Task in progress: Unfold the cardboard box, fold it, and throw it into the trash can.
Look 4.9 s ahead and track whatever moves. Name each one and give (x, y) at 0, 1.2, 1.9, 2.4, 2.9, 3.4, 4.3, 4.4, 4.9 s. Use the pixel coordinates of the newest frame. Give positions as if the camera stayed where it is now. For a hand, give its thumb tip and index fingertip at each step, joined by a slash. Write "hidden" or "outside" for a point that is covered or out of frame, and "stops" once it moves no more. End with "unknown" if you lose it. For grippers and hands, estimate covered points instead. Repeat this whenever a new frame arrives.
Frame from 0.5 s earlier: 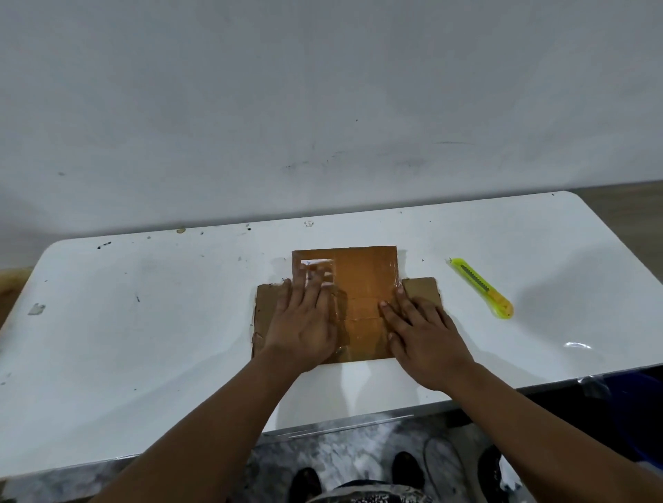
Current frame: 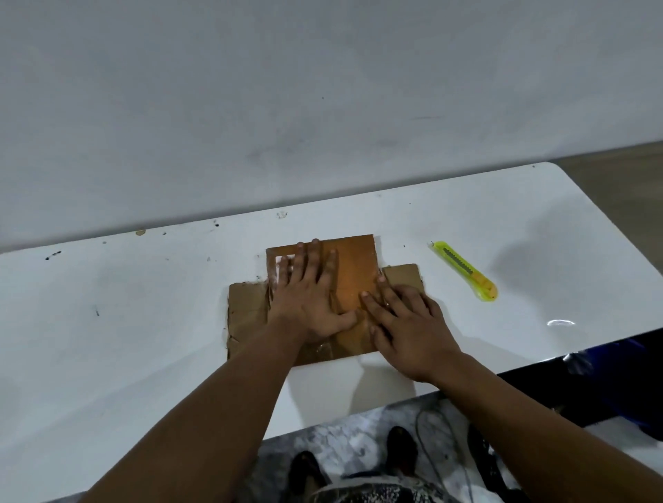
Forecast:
flattened brown cardboard box: (329, 301) (326, 300) (326, 300) (328, 300) (329, 299) (329, 297) (514, 291) (579, 313) outside
left hand: (357, 308)/(331, 247) (358, 304)/(333, 245) (273, 279)/(242, 257) (287, 321)/(263, 310) (294, 310)/(270, 310) (300, 310)/(280, 318) (468, 286)/(439, 264) (530, 301)/(498, 276) outside
right hand: (374, 328)/(367, 296) (371, 309)/(361, 285) (384, 331)/(367, 280) (382, 338)/(365, 280) (372, 309)/(360, 284) (364, 303)/(363, 278) (556, 324)/(597, 313) (627, 351)/outside outside

